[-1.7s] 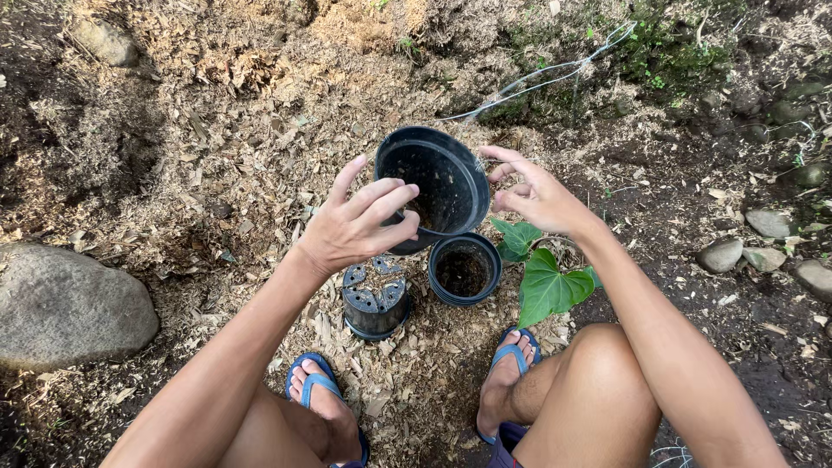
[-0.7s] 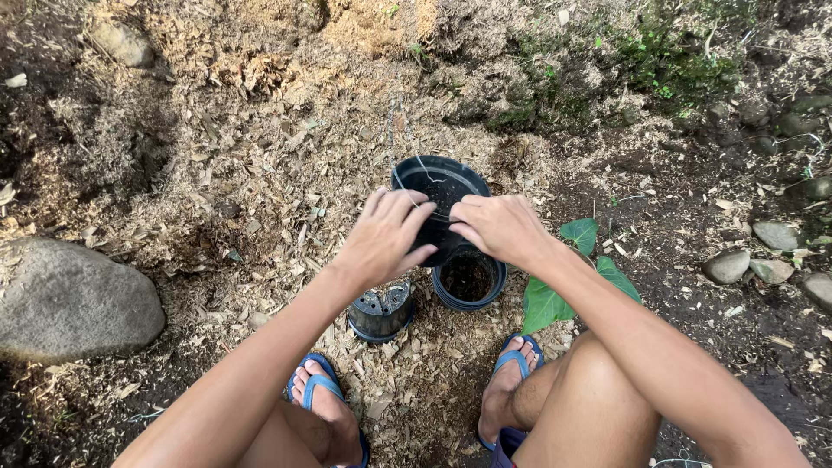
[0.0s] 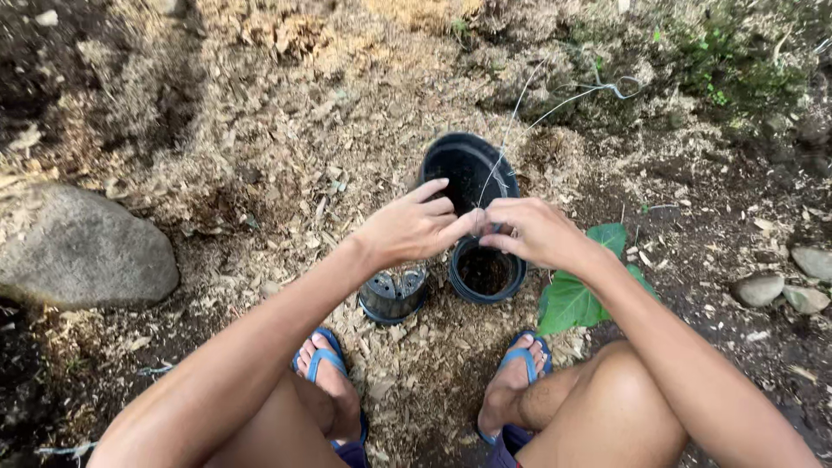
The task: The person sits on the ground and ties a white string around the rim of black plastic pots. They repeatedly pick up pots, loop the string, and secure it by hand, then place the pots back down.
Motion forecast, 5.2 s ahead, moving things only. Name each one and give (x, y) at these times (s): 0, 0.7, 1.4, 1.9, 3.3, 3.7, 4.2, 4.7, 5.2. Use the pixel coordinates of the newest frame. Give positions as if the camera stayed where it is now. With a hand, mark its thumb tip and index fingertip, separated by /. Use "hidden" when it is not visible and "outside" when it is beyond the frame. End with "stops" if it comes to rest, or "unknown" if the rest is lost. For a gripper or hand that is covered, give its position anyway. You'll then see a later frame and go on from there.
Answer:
black plastic pot: (468, 179) (496, 177) (504, 181) (479, 183) (446, 201) (451, 187) (459, 177) (447, 192) (457, 196)
thin white wire hanger: (526, 120) (566, 140) (563, 141) (491, 101) (455, 95) (541, 97) (558, 97) (524, 62) (539, 69)
left hand: (451, 230)/(479, 209) (457, 234)/(470, 227) (459, 232)/(469, 233) (458, 231)/(460, 225) (449, 244)/(468, 228) (453, 238)/(465, 225) (461, 232)/(473, 222) (494, 232)/(485, 220) (485, 224)/(491, 211)
right hand: (482, 243)/(486, 228) (487, 249)/(480, 240) (496, 243)/(488, 239) (484, 230)/(492, 223) (492, 219)/(500, 214) (494, 218)/(507, 226) (507, 204)/(499, 216) (499, 201)/(493, 221) (502, 200)/(495, 222)

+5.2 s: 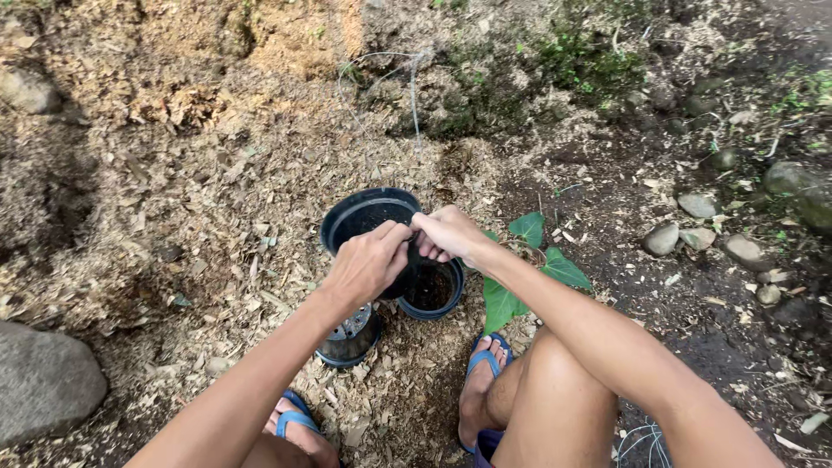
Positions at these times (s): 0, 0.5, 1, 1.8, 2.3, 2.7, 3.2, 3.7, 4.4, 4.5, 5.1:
black plastic pot: (372, 229) (370, 232) (377, 240) (376, 238) (370, 257) (356, 222) (363, 232) (354, 236) (362, 256) (378, 271) (349, 243)
thin white wire hanger: (413, 97) (364, 112) (384, 111) (420, 107) (402, 109) (422, 117) (343, 118) (414, 110) (386, 114) (391, 121) (356, 127)
left hand: (402, 249)/(404, 235) (405, 259)/(396, 247) (397, 255)/(404, 240) (392, 240)/(390, 232) (389, 234)/(381, 229) (394, 234)/(385, 228) (388, 243)/(385, 239) (396, 244)/(394, 244) (388, 236)/(381, 237) (383, 232)/(377, 233) (368, 227)/(363, 235)
right hand: (416, 221)/(417, 242) (414, 232)/(423, 253) (410, 226)/(411, 249) (411, 217)/(409, 244) (403, 216)/(402, 240) (405, 218)/(404, 239) (401, 225)/(413, 244) (406, 223)/(409, 239) (393, 223)/(406, 244) (395, 223)/(408, 245) (383, 224)/(387, 235)

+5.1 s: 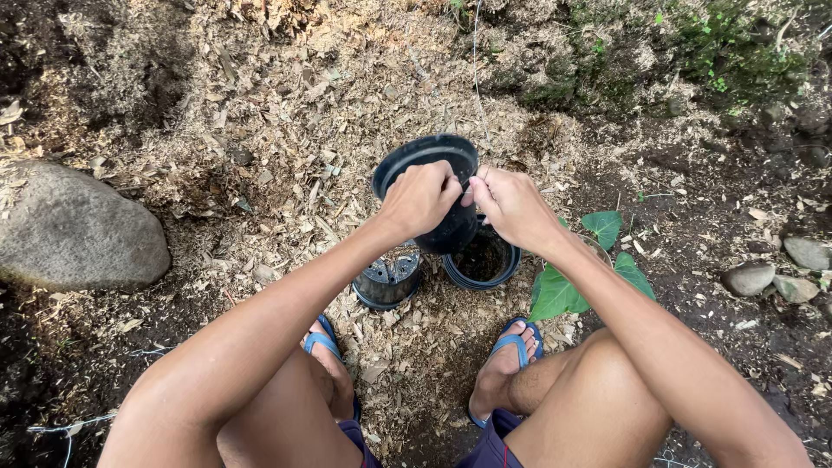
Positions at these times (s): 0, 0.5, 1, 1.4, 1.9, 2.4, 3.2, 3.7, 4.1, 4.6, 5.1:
black plastic pot: (432, 192) (421, 200) (452, 222) (435, 170) (438, 150) (440, 173) (462, 186) (462, 180) (472, 205) (461, 188) (454, 221)
thin white wire hanger: (476, 72) (442, 73) (470, 86) (499, 76) (523, 64) (469, 61) (447, 94) (444, 96) (435, 111) (444, 111) (454, 112)
left hand: (454, 181)/(445, 188) (443, 172)/(444, 193) (451, 212)/(446, 169) (448, 202)/(445, 190) (444, 197)/(451, 187) (450, 203)/(470, 178) (480, 206)/(482, 188) (481, 208)/(489, 190) (490, 197)/(498, 176) (486, 209)/(495, 189) (487, 221)/(496, 195)
right hand: (474, 181)/(472, 194) (466, 187)/(464, 196) (483, 183)/(480, 193) (480, 198)/(480, 203) (482, 186)/(479, 198) (489, 189)/(494, 200) (498, 197)/(505, 204) (497, 205)/(505, 208) (503, 195)/(507, 199) (507, 204)/(513, 209) (503, 208)/(510, 209)

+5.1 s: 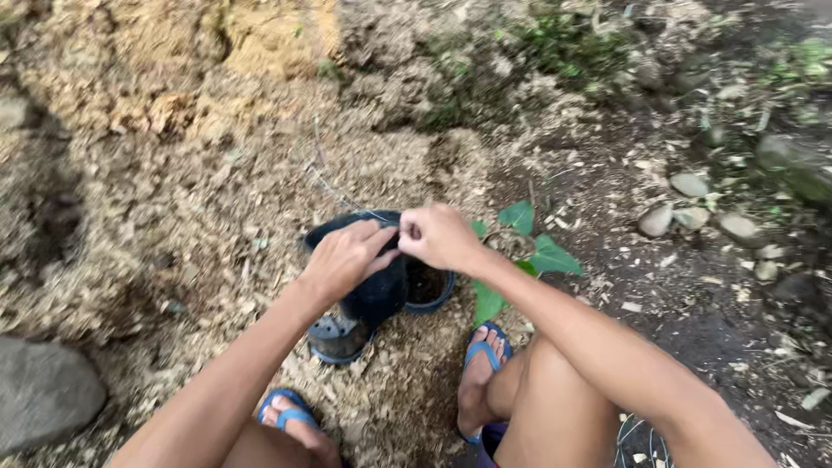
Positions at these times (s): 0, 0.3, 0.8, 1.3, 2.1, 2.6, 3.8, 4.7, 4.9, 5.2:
black plastic pot: (364, 266) (301, 266) (338, 261) (340, 259) (372, 232) (420, 270) (370, 279) (362, 285) (346, 272) (333, 266)
thin white wire hanger: (322, 172) (353, 156) (405, 131) (336, 216) (341, 214) (409, 194) (388, 168) (381, 173) (379, 171) (372, 174)
left hand: (393, 255)/(391, 230) (311, 234)/(292, 215) (318, 287)/(323, 282) (301, 287)/(309, 277) (312, 247)/(321, 228) (391, 250)/(389, 219) (370, 297)/(370, 282) (372, 300)/(376, 281) (359, 298)/(370, 285) (360, 300)/(367, 285)
right hand: (404, 238)/(411, 236) (405, 224)/(404, 227) (411, 182)/(411, 200) (399, 235)/(401, 233) (428, 244)/(425, 237) (416, 257)/(415, 244) (394, 284)/(390, 276) (388, 282)/(390, 282) (389, 279)/(393, 277) (390, 277)/(394, 271)

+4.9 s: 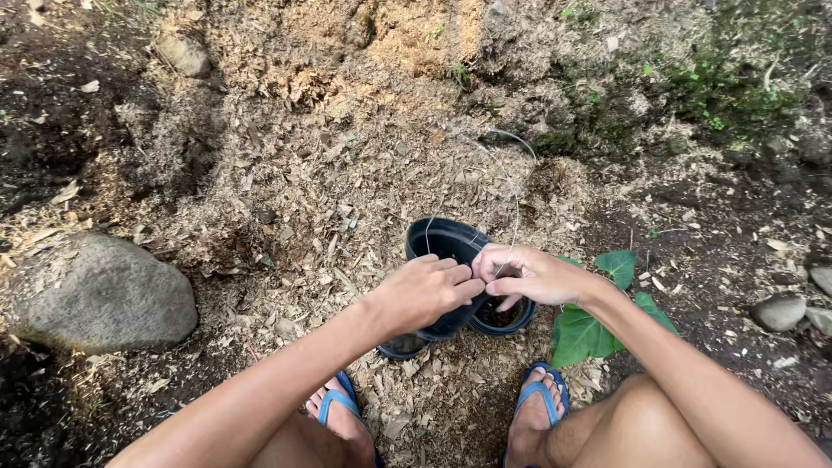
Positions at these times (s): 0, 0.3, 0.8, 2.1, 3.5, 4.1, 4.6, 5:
black plastic pot: (447, 270) (435, 261) (425, 259) (466, 301) (482, 272) (471, 284) (483, 287) (444, 280)
thin white wire hanger: (510, 185) (500, 185) (494, 183) (491, 167) (581, 151) (575, 144) (571, 151) (628, 152)
left hand: (451, 299)/(466, 290) (450, 301)/(461, 290) (451, 297)/(455, 285) (471, 284)/(469, 281) (483, 254)/(483, 256) (476, 256)/(469, 253) (484, 285)/(473, 250) (460, 274)/(459, 244)
right hand: (486, 291)/(489, 290) (486, 288)/(491, 284) (482, 279)/(486, 278) (484, 261)/(486, 275) (517, 233)/(509, 246) (515, 217)/(510, 238) (511, 220)/(498, 236) (604, 206)/(592, 221)

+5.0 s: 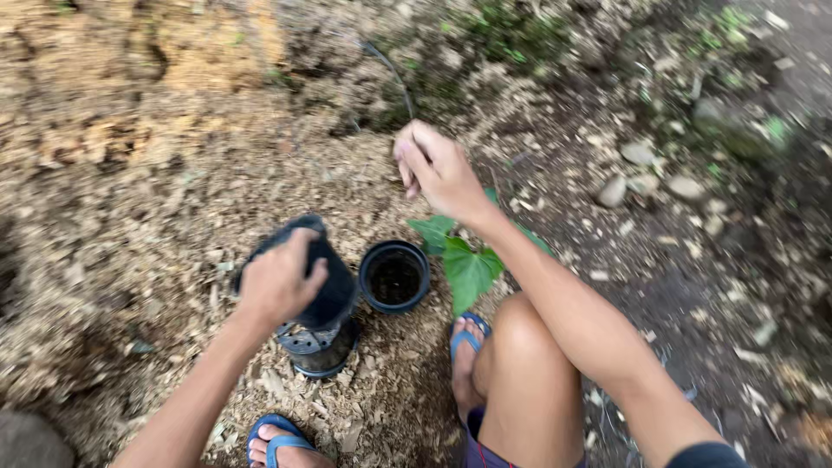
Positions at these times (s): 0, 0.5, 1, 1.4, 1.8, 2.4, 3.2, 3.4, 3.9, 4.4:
black plastic pot: (306, 276) (322, 246) (302, 185) (266, 171) (343, 258) (348, 278) stops
thin white wire hanger: (397, 85) (570, 308) (660, 423) hidden hidden hidden hidden hidden hidden hidden
left hand: (322, 261)/(308, 234) (311, 235)/(299, 210) (312, 248)/(327, 233) (308, 220)/(304, 207) (344, 300)/(357, 286) (221, 295)/(204, 280) outside outside outside outside
right hand: (402, 143)/(401, 159) (800, 251)/(774, 268) (666, 455)/outside (670, 302)/(680, 315) (498, 258)/(493, 248) (481, 235)/(477, 232) (317, 266)/(304, 260) (304, 257)/(295, 249) (301, 265)/(293, 259) (272, 251)/(250, 238)

